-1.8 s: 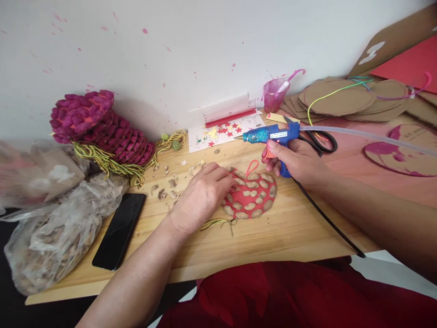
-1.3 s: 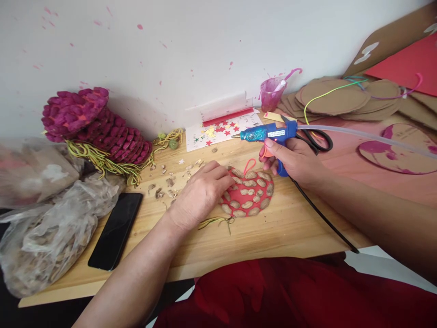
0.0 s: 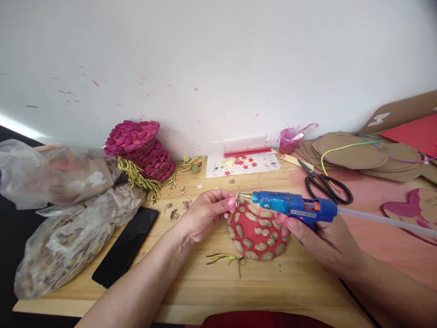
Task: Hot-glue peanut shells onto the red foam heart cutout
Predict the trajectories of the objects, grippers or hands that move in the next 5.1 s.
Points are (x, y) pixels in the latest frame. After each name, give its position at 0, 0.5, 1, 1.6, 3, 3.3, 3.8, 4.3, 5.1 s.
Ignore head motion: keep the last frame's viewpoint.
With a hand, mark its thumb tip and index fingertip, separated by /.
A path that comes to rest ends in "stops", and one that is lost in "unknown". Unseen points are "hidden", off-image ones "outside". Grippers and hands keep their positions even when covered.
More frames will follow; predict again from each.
blue hot glue gun: (299, 207) (298, 207) (298, 205) (298, 205) (294, 213) (294, 214) (290, 195) (288, 189) (287, 189)
peanut shell piece: (237, 197) (237, 197) (237, 197) (237, 197) (235, 195) (235, 195) (248, 213) (250, 223) (249, 222)
left hand: (238, 201)/(236, 202) (239, 201)/(236, 201) (238, 201)/(236, 202) (238, 201)/(235, 201) (235, 197)/(233, 200) (234, 197)/(232, 200) (245, 214)/(245, 214) (242, 224)/(255, 227) (246, 228)/(260, 229)
right hand: (284, 221)/(281, 224) (284, 220)/(284, 231) (283, 219)/(285, 231) (284, 216)/(286, 231) (283, 228)/(282, 233) (282, 227)/(282, 233) (279, 209)/(285, 223) (278, 195)/(280, 215) (277, 196)/(279, 215)

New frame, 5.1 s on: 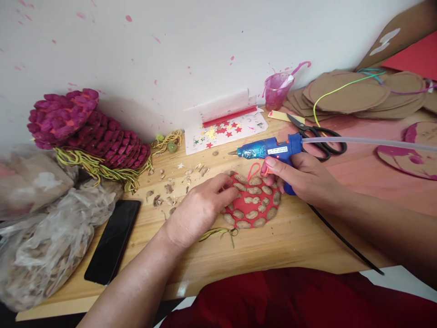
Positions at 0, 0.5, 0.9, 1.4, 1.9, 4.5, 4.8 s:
left hand: (233, 202)/(249, 200) (225, 190)/(238, 190) (228, 201)/(245, 195) (238, 205)/(246, 200) (237, 209)/(238, 207) (234, 214)/(235, 211) (233, 213)/(236, 209)
right hand: (264, 160)/(268, 180) (265, 160)/(268, 179) (263, 160)/(268, 180) (262, 159)/(267, 179) (262, 159)/(268, 178) (259, 150)/(266, 169) (263, 153)/(265, 167)

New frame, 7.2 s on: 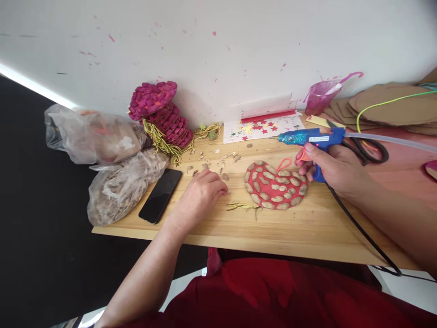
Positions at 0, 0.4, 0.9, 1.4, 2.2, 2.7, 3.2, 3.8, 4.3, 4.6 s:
blue hot glue gun: (315, 138) (314, 138) (315, 138) (314, 138) (314, 139) (314, 139) (313, 139) (313, 138) (315, 137) (326, 140)
left hand: (226, 190)/(226, 193) (244, 188)/(244, 190) (271, 189)/(270, 191) (261, 175)/(261, 176) (270, 188)/(270, 189) (268, 186)/(272, 186) (272, 188)/(270, 191) (272, 190)/(270, 192) (273, 191)/(274, 193) (270, 187)/(275, 191)
right hand: (302, 144)/(299, 159) (302, 145)/(300, 159) (302, 144)/(300, 159) (302, 144)/(300, 158) (300, 144)/(300, 158) (301, 145)/(301, 158) (300, 143)/(299, 158) (302, 144)/(300, 157) (304, 144)/(301, 158) (311, 145)/(307, 161)

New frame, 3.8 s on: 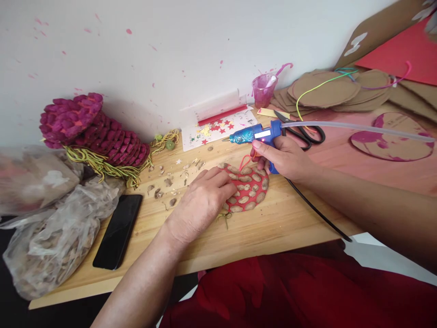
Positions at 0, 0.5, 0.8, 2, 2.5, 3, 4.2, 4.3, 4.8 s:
blue hot glue gun: (260, 134) (262, 133) (269, 135) (267, 156) (268, 156) (267, 155) (266, 154) (266, 154) (266, 159)
left hand: (235, 194)/(236, 196) (236, 195)/(239, 195) (232, 192)/(239, 193) (209, 166)/(210, 166) (211, 166)/(210, 165) (210, 167)/(211, 165) (210, 166)/(209, 166) (209, 166)/(209, 166) (205, 163)/(205, 163)
right hand: (251, 142)/(255, 154) (253, 141)/(256, 154) (257, 142)/(260, 157) (257, 173)/(249, 174) (257, 173)/(251, 176) (258, 170)/(257, 176) (257, 172)/(251, 173) (258, 172)/(251, 172) unknown

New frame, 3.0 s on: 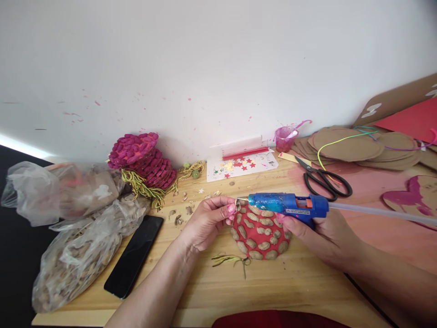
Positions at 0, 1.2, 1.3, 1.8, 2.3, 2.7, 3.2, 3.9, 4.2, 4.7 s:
blue hot glue gun: (292, 205) (291, 204) (291, 204) (291, 208) (290, 213) (291, 212) (291, 211) (286, 208) (284, 196) (282, 192)
peanut shell piece: (237, 203) (237, 203) (237, 204) (232, 198) (233, 199) (233, 199) (233, 198) (232, 199) (247, 213) hidden
left hand: (237, 207)/(235, 204) (236, 207)/(234, 204) (236, 207)/(233, 204) (232, 203)/(230, 201) (233, 204)/(230, 203) (232, 203)/(229, 203) (232, 203)/(229, 202) (233, 203)/(230, 203) (244, 217)/(244, 214) (250, 236)/(259, 235)

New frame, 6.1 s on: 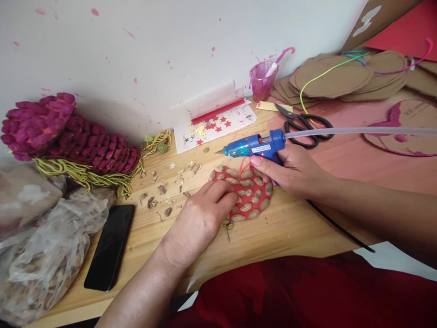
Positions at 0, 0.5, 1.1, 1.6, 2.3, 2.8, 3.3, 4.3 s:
left hand: (231, 204)/(241, 200) (222, 197)/(238, 195) (230, 201)/(238, 199) (230, 200)/(239, 200) (230, 201)/(238, 200) (229, 200)/(237, 200) (223, 218)/(242, 202) (239, 227)/(243, 200)

